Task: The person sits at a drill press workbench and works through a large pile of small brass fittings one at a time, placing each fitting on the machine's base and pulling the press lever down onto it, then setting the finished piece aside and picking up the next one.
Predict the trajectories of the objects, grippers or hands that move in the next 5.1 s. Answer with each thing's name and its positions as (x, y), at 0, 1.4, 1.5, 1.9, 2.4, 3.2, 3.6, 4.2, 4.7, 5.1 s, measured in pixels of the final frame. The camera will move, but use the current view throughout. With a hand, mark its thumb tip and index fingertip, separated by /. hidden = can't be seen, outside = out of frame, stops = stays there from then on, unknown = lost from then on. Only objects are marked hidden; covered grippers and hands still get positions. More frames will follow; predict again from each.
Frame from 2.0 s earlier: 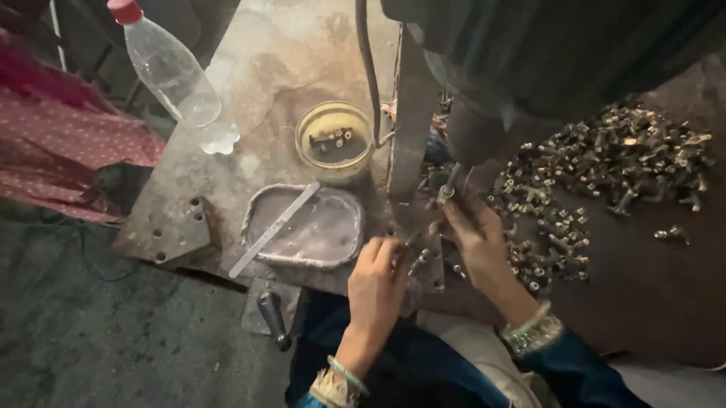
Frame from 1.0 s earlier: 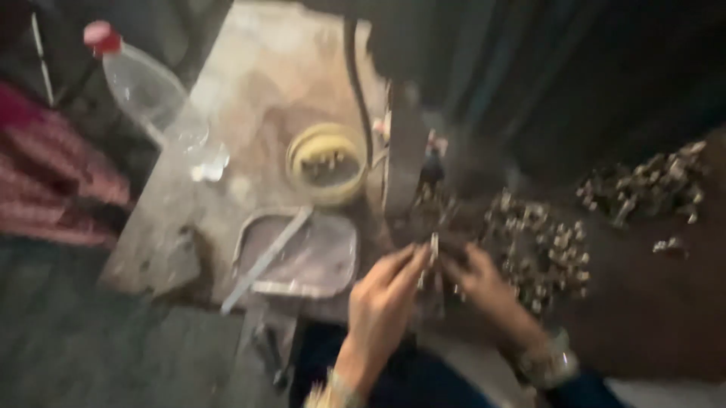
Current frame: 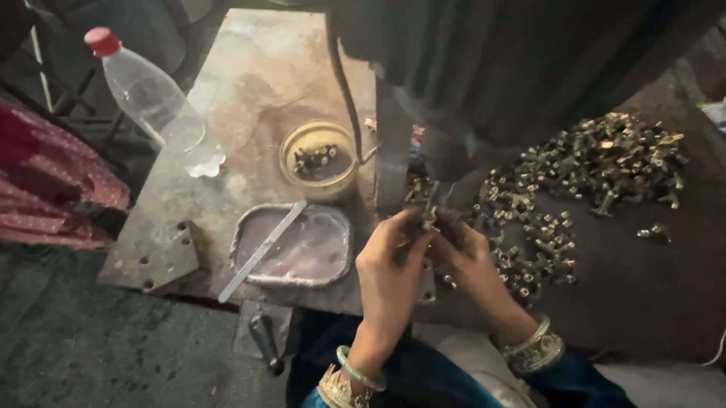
small brass fitting: (430, 221) (422, 201) (424, 202) (426, 200) (422, 204) (431, 212) (428, 210) stops
left hand: (424, 235)/(414, 213) (450, 282)/(452, 260) (435, 288)/(450, 260) (407, 274)/(414, 259) (454, 262)/(459, 252) (329, 258)/(332, 247) (326, 264)/(330, 252) (395, 304)/(391, 291) (411, 257)/(403, 236) (404, 268)/(398, 246)
right hand: (433, 235)/(424, 221) (435, 214)/(419, 200) (436, 215)/(421, 199) (435, 211)/(421, 193) (431, 219)/(420, 196) (435, 222)/(424, 210) (433, 223)/(422, 214) (433, 221)/(421, 211) (431, 219)/(423, 204) (435, 218)/(425, 205)

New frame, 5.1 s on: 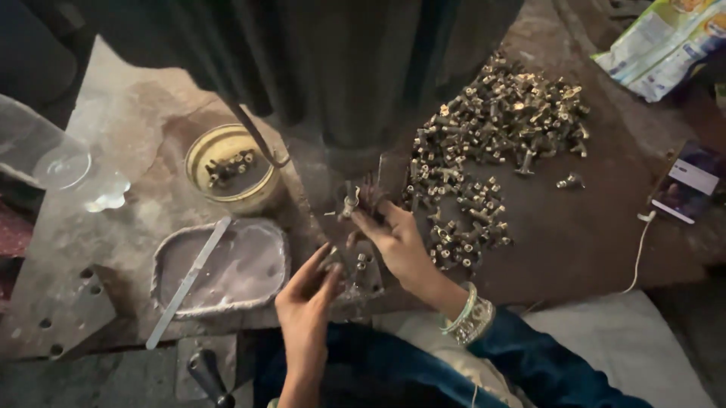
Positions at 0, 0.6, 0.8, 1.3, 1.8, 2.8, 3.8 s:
small brass fitting: (332, 261) (319, 267) (332, 275) (358, 291) (359, 249) (345, 211) (351, 199)
left hand: (340, 271)/(331, 249) (322, 276)/(303, 250) (330, 255)/(330, 227) (348, 309)/(351, 298) (363, 269)/(352, 246) (390, 237)/(382, 230) (361, 282)/(359, 258)
right hand: (358, 216)/(347, 204) (358, 230)/(348, 216) (370, 236)/(358, 222) (378, 318)/(371, 300) (372, 262)/(363, 239) (356, 224)/(349, 222) (364, 210)/(349, 201)

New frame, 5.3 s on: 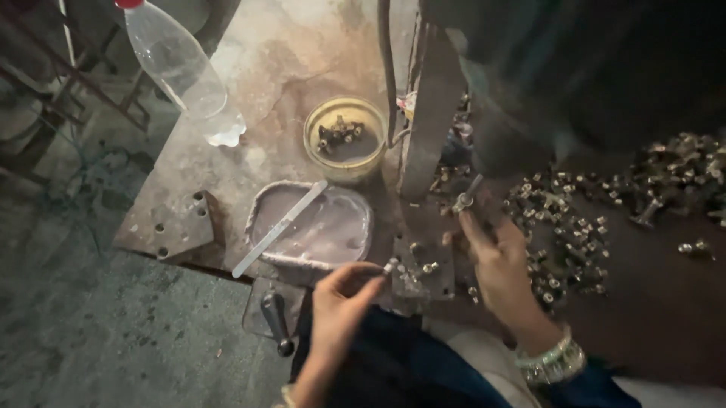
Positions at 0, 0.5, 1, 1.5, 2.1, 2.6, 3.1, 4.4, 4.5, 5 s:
small brass fitting: (463, 203) (456, 193) (452, 201) (445, 201) (430, 200) (437, 232) hidden (375, 172) (373, 182) (373, 182)
small brass fitting: hidden hidden hidden (411, 263) (403, 206) (418, 229) (429, 245) (459, 194) (450, 202) (450, 193)
left hand: (380, 281)/(381, 270) (414, 293)/(407, 277) (431, 252)/(430, 242) (414, 271)/(403, 248) (420, 232)/(401, 197) (423, 241)/(424, 217) (422, 258)/(418, 246) (395, 203)/(400, 172) (412, 248)/(413, 232) (492, 259)/(494, 248)
right hand: (466, 213)/(459, 196) (461, 209)/(454, 192) (457, 217)/(450, 208) (455, 213)/(445, 206) (448, 210)/(440, 196) (453, 265)/(448, 241) (446, 261)/(444, 239) (458, 210)/(449, 204) (453, 215)/(448, 209) (457, 213)/(448, 197)

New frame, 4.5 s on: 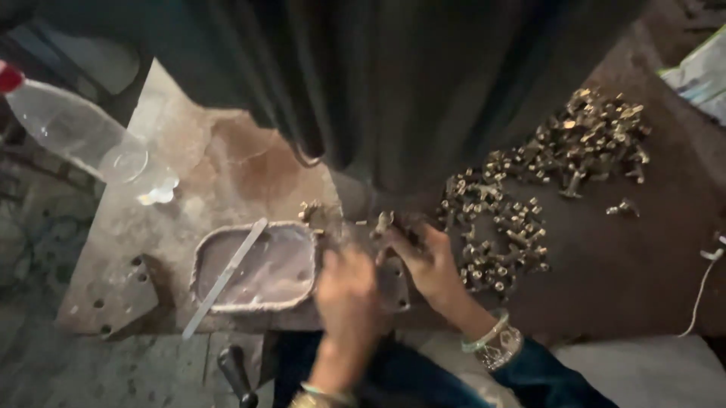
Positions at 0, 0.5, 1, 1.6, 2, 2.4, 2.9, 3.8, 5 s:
left hand: (363, 272)/(360, 256) (442, 267)/(442, 255) (398, 303)/(408, 271) (417, 292)/(416, 277) (389, 310)/(389, 273) (430, 285)/(430, 277) (316, 297)/(314, 288) (348, 328)/(344, 315) (355, 297)/(341, 273)
right hand: (388, 236)/(383, 230) (393, 233)/(382, 217) (398, 230)/(384, 209) (398, 223)/(385, 210) (398, 224)/(383, 212) (398, 225)/(384, 212) (392, 241)/(383, 222) (393, 237)/(384, 216) (395, 234)/(385, 223)

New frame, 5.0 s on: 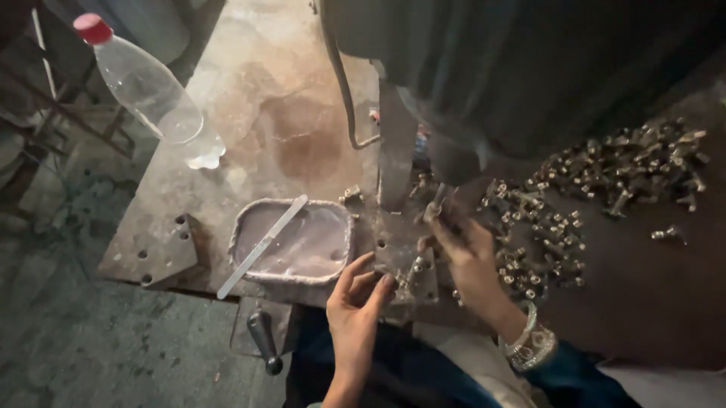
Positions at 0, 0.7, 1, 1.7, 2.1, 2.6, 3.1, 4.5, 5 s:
round yellow plastic tub: hidden (308, 135) (308, 135) (308, 135) (309, 135) (317, 154) (334, 162) stops
small brass fitting: (351, 195) (351, 195) (348, 203) (343, 228) hidden hidden hidden hidden hidden
small brass fitting: (432, 211) (434, 241) (445, 278) (349, 232) hidden hidden hidden hidden hidden
small brass fitting: (383, 270) hidden hidden hidden hidden hidden hidden (449, 265) (440, 234)
left hand: (388, 280)/(376, 256) (384, 267)/(394, 248) (358, 203)/(360, 199) (321, 210)/(334, 205) (293, 116)/(294, 107) (335, 183)/(333, 175) (332, 232)/(318, 203) unknown
right hand: (435, 222)/(427, 211) (444, 257)/(440, 250) (453, 293)/(446, 286) (443, 303)/(453, 268) (527, 342)/(527, 325) (494, 331)/(492, 316) (433, 279)/(423, 262) (454, 274)/(441, 273) (442, 254)/(438, 224)

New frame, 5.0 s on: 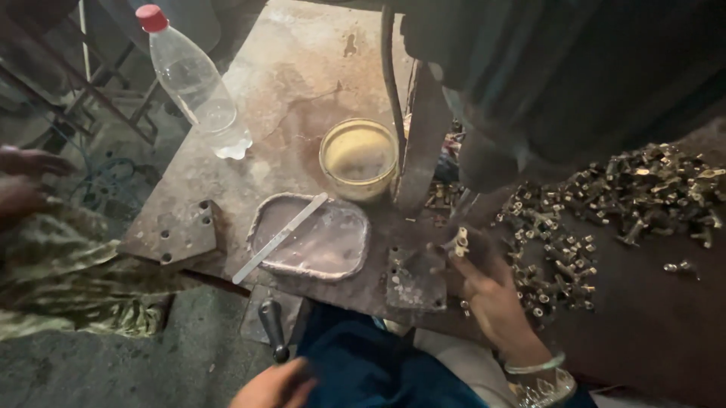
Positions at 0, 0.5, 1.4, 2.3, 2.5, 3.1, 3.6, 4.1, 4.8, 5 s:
small brass fitting: (461, 241) (455, 225) (445, 218) (452, 212) (450, 210) (456, 220) stops
left hand: (301, 386)/(304, 374) (444, 252)/(444, 219) (496, 277)/(500, 269) (419, 290)/(423, 271) (460, 286)/(464, 274) (346, 269)/(357, 249) (349, 268)/(350, 258) (404, 305)/(402, 295) (407, 272)/(410, 253) (412, 273)/(405, 258)
right hand: (461, 262)/(460, 231) (458, 233)/(453, 217) (450, 231)/(453, 217) (460, 228)/(447, 217) (457, 227)/(444, 209) (458, 229)/(450, 217) (457, 233)/(449, 225) (453, 231)/(445, 218) (454, 238)/(447, 221) (454, 232)/(445, 222)

